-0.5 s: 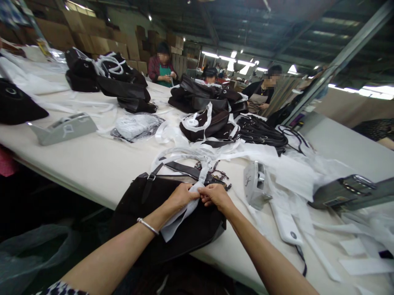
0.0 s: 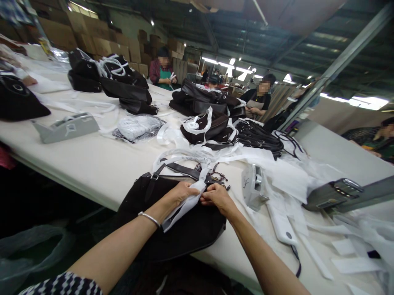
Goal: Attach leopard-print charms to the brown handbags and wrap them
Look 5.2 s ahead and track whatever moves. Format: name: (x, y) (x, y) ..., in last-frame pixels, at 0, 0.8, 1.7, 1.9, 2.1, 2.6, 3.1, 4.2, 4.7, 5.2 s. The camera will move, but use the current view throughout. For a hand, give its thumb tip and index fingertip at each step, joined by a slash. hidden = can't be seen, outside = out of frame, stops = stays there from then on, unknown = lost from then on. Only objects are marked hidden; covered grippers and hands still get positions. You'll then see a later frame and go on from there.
white foam charm wrapper: (184, 206) (182, 206) (177, 215) (178, 216) (182, 209) (181, 209) (177, 212) (173, 215) stops
left hand: (200, 193)/(198, 193) (204, 193)/(200, 193) (174, 216)/(177, 207) (171, 218)/(178, 211) (172, 229)/(178, 223) (169, 239)/(178, 228) (174, 212)/(168, 207) (174, 219)/(176, 220) (175, 220)/(176, 220) (172, 223)/(174, 220)
right hand: (201, 195)/(209, 189) (195, 184)/(196, 189) (183, 205)/(184, 206) (182, 208)/(184, 207) (181, 210)/(184, 207) (185, 201)/(184, 201) (186, 202)/(184, 196) (265, 190)/(265, 191) (267, 184)/(266, 188) (263, 210)/(267, 215)

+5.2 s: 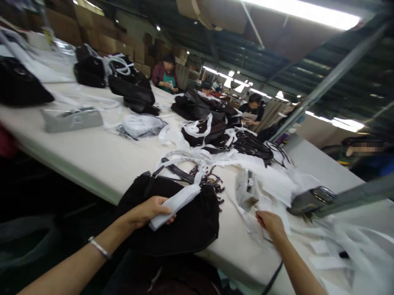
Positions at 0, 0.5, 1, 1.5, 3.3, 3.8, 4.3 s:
dark brown handbag with wrapped handles: (169, 215) (169, 215) (169, 215) (169, 215) (165, 198) (168, 143) (113, 69)
white foam charm wrapper: (175, 205) (173, 205) (173, 204) (173, 204) (186, 200) (167, 139) hidden
left hand: (174, 211)/(175, 209) (171, 213)/(175, 212) (169, 211)/(174, 208) (169, 208)/(173, 205) (132, 197)/(130, 189) (86, 103)/(87, 105) (129, 134)/(131, 130)
right hand: (253, 207)/(256, 211) (173, 203)/(180, 200) (173, 207)/(181, 205) (174, 210)/(185, 204) unknown

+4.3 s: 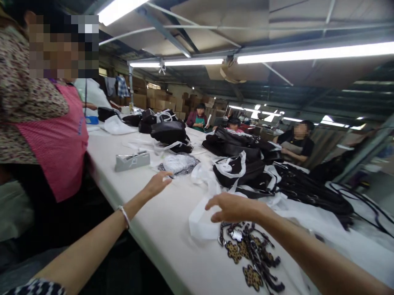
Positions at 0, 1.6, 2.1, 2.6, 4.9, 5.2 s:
dark brown handbag with wrapped handles: (238, 170) hidden (274, 121) (252, 224) (227, 261) (219, 261)
coiled strap wrapped in white: hidden hidden (248, 137) (239, 269) (213, 289) (213, 289)
left hand: (171, 179)/(173, 175) (197, 218)/(199, 209) (197, 215)/(200, 209) (193, 202)/(196, 205) (220, 273)/(219, 272) (159, 251)/(162, 246)

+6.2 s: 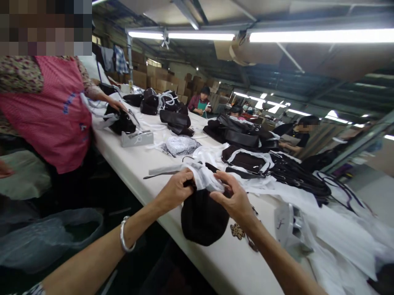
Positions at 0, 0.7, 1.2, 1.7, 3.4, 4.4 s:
dark brown handbag with wrapped handles: (205, 209) (200, 205) (196, 205) (196, 203) (203, 225) (189, 215)
left hand: (191, 188)/(199, 186) (168, 198)/(177, 199) (167, 201)/(175, 203) (167, 185)/(172, 182) (198, 198)/(200, 187) (224, 201)/(220, 200)
right hand: (214, 191)/(217, 174) (221, 177)/(215, 174) (201, 197)/(198, 193) (212, 196)/(212, 194) (203, 229)/(202, 213) (220, 234)/(219, 227)

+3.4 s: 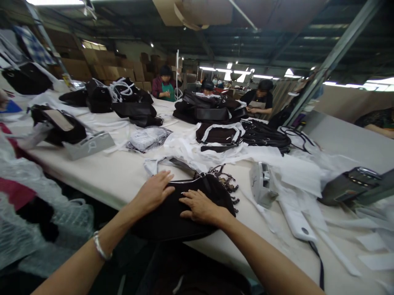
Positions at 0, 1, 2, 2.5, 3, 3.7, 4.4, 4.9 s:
dark brown handbag with wrapped handles: (182, 211) (162, 208) (164, 208) (162, 211) (162, 211) (162, 211) (162, 211) (169, 209)
leopard-print flower charm with beaded cord: hidden hidden (235, 179) (214, 195) (207, 202) (201, 200) (202, 209) (200, 190)
left hand: (169, 188)/(171, 176) (199, 181)/(196, 181) (191, 172)/(192, 170) (201, 189)/(213, 193) (196, 197)/(204, 201) (190, 194)/(189, 201) (202, 193)/(199, 201) (194, 178)/(190, 179)
right hand: (180, 216)/(178, 200) (192, 216)/(191, 209) (235, 162)/(234, 163) (220, 166)/(223, 165) (213, 173)/(217, 171) (217, 193)/(219, 189) (206, 197)/(204, 200) (199, 175)/(201, 180)

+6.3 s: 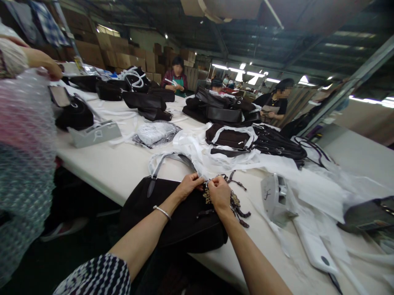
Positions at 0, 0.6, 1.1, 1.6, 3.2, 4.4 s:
leopard-print flower charm with beaded cord: (207, 196) (206, 193) (205, 201) (201, 204) (194, 208) (200, 207)
thin white foam strip: hidden hidden hidden hidden (317, 196) (271, 214)
left hand: (207, 179)/(206, 180) (205, 177)/(203, 181) (207, 195)/(204, 195) (207, 192)/(205, 196) (197, 195)/(196, 201) (284, 233)/(272, 234)
right hand: (212, 182)/(212, 184) (207, 180)/(206, 186) (208, 199)/(211, 192) (196, 219)/(194, 209) (314, 196)/(311, 191) (277, 232)/(280, 237)

